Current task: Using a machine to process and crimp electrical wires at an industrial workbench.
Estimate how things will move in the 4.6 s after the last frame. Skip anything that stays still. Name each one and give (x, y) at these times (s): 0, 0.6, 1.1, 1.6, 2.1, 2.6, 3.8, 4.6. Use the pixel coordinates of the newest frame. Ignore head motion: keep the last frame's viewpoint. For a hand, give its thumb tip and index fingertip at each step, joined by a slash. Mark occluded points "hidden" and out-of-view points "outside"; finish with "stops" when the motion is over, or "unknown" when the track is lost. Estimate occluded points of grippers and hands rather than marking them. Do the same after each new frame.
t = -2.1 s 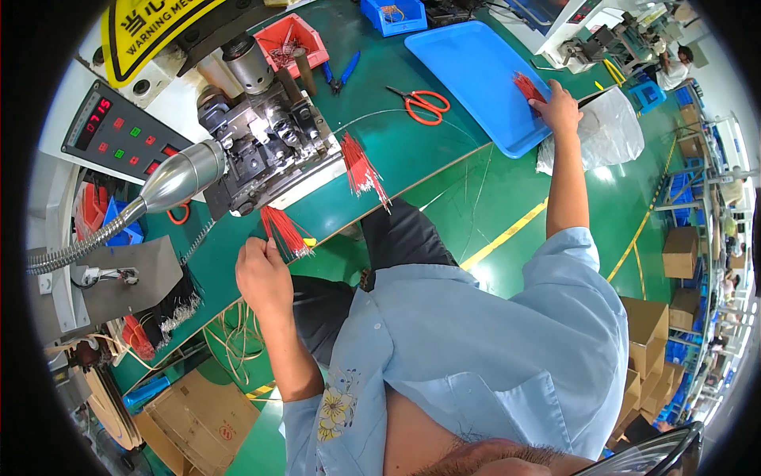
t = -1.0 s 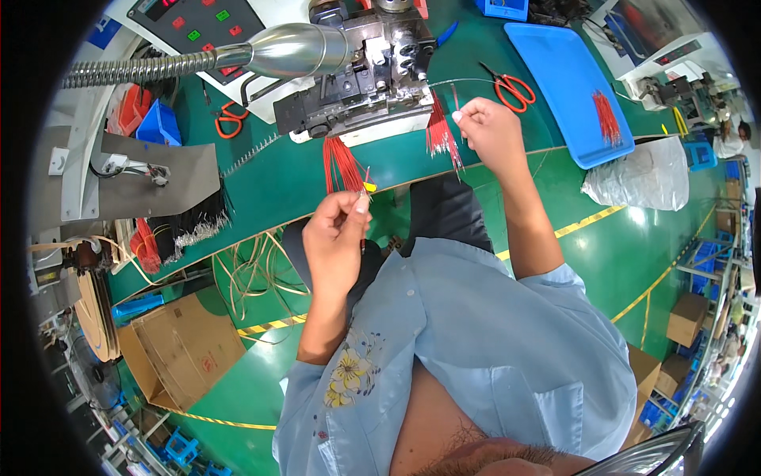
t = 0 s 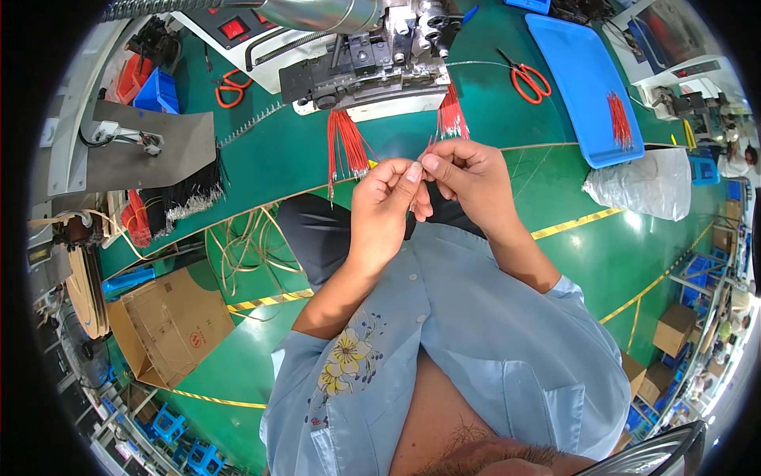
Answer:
pair of short red wires: (424, 157) (427, 153) (426, 130) (424, 136) (430, 193) (430, 172) (434, 114) (615, 113)
left hand: (415, 167)/(425, 178) (416, 171)/(426, 179) (406, 162)/(419, 168) (394, 150)/(409, 153) (406, 155)/(412, 154) (395, 149)/(405, 148) (388, 154)/(404, 155) (331, 156)/(321, 158)
right hand: (428, 157)/(425, 164) (428, 152)/(421, 160) (426, 98)/(422, 112) (417, 109)/(416, 119) (418, 172)/(419, 178) (421, 156)/(426, 161) (428, 80)/(428, 89) (612, 88)/(618, 93)

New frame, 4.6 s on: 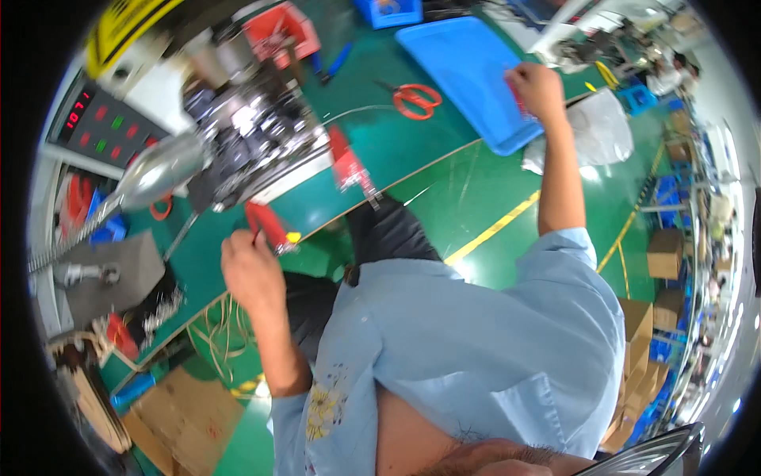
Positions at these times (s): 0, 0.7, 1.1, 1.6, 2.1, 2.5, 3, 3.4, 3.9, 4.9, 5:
pair of short red wires: hidden hidden (253, 235) (293, 235) (330, 217) (336, 214) (338, 220) (330, 195) (329, 195) (363, 266) (359, 266)
left hand: (261, 235)/(253, 239) (256, 237)/(251, 246) (256, 248)/(249, 246) (290, 255)/(291, 250) (329, 228)/(337, 230) (335, 229)/(345, 228) (335, 232)/(346, 231) (324, 226)/(334, 225) (315, 222)/(325, 218) (333, 246)/(334, 241) (330, 246)/(331, 243)
right hand: (508, 72)/(516, 74) (407, 160)/(414, 160) (361, 158)/(375, 157) (364, 152)/(374, 153) (354, 190)/(356, 191) (339, 212)/(340, 214) (336, 202)/(334, 214) (321, 166)/(321, 178) (318, 166)/(316, 177) (346, 252)/(349, 253) (341, 254)/(347, 256)

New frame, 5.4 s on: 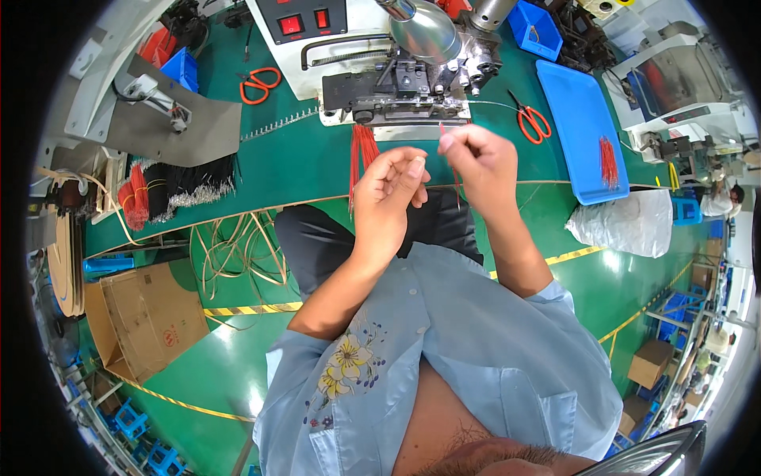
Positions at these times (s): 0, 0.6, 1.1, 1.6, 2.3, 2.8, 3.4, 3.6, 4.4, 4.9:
pair of short red wires: (453, 167) (449, 145) (449, 145) (479, 152) hidden hidden hidden hidden hidden hidden
pair of short red wires: hidden hidden hidden hidden hidden hidden (489, 159) (473, 180) (450, 200) (446, 192)
left hand: (418, 163)/(425, 159) (417, 166)/(429, 170) (421, 166)/(431, 173) (358, 164)/(345, 157) (354, 166)/(343, 168) (350, 166)/(340, 169) (338, 172)/(330, 171) (375, 194)/(373, 187) (437, 209)/(435, 201) (438, 195)/(445, 204)
right hand: (444, 144)/(443, 150) (450, 118)/(444, 124) (450, 116)/(445, 125) (481, 134)/(474, 143) (567, 162)/(566, 162) (471, 137)/(482, 139) (492, 137)/(487, 129) (485, 158)/(479, 147) (463, 173)/(463, 145) (456, 174)/(458, 151)

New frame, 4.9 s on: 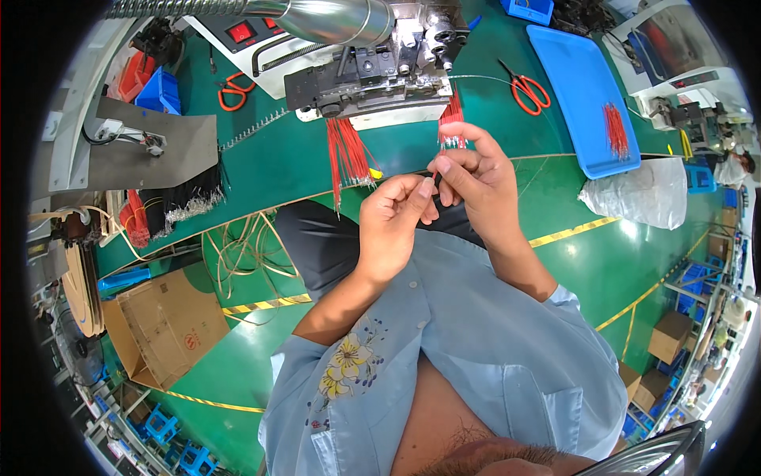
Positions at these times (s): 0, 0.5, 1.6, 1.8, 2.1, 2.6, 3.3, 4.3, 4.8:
pair of short red wires: (434, 178) (427, 166) (430, 142) (430, 176) (436, 218) (437, 195) (435, 125) (458, 132) (588, 115)
left hand: (425, 183)/(435, 192) (421, 168)/(434, 178) (407, 165)/(419, 173) (394, 141)/(409, 140) (409, 170)/(416, 168) (404, 164)/(417, 151) (395, 164)/(415, 156) (337, 158)/(321, 153) (332, 158)/(322, 165)
right hand: (442, 159)/(444, 132) (433, 139)/(425, 151) (427, 112)/(420, 122) (418, 142)/(415, 154) (420, 184)/(418, 193) (426, 169)/(426, 177) (430, 94)/(430, 99) (463, 114)/(456, 124) (584, 98)/(583, 102)

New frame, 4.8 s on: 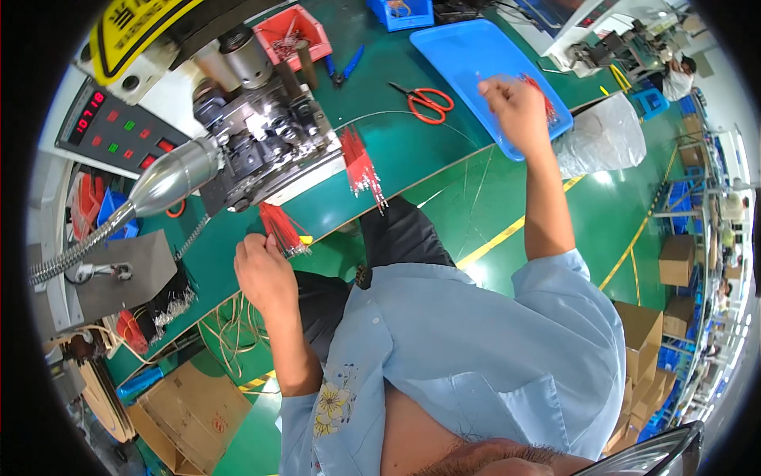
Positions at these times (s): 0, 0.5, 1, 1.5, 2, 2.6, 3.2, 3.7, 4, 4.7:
pair of short red wires: (493, 101) (512, 98) hidden hidden hidden hidden hidden hidden hidden hidden
pair of short red wires: hidden hidden (245, 236) (261, 243) (290, 248) (315, 231) (336, 222) (345, 228) (340, 206) (340, 222)
left hand: (269, 236)/(263, 245) (268, 241)/(265, 249) (249, 245)/(248, 251) (262, 252)/(258, 249) (292, 258)/(292, 255) (318, 238)/(325, 238) (327, 227)/(337, 221) (338, 229)/(350, 230) (329, 229)/(341, 226) (309, 218)/(319, 212)
right hand: (483, 87)/(485, 89) (497, 107)/(503, 107) (365, 158)/(385, 155) (368, 157)/(380, 158) (365, 158)/(379, 159) (368, 174)/(373, 179) (343, 236)/(348, 238) (339, 211)/(341, 222) (326, 178)/(335, 195) (320, 199)/(330, 206)

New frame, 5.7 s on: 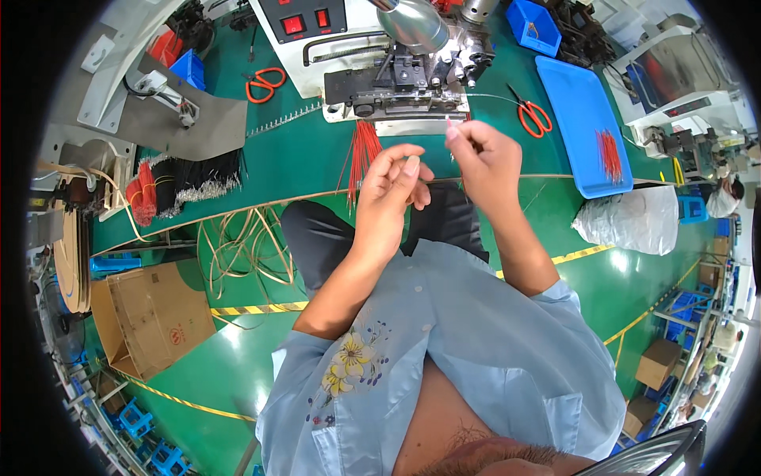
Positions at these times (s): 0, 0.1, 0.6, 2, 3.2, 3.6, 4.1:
pair of short red wires: (457, 155) (452, 144) (449, 138) (549, 136) (602, 142) hidden hidden
left hand: (414, 163)/(423, 156) (409, 160)/(421, 158) (411, 161)/(424, 166) (323, 201)/(327, 203) (353, 199)/(334, 190) (343, 186)/(327, 183) (347, 170)/(338, 170)
right hand: (449, 139)/(452, 148) (450, 116)/(450, 125) (447, 109)/(448, 117) (546, 130)/(543, 132) (601, 138)/(605, 138) (484, 134)/(490, 135) (467, 131)/(473, 137)

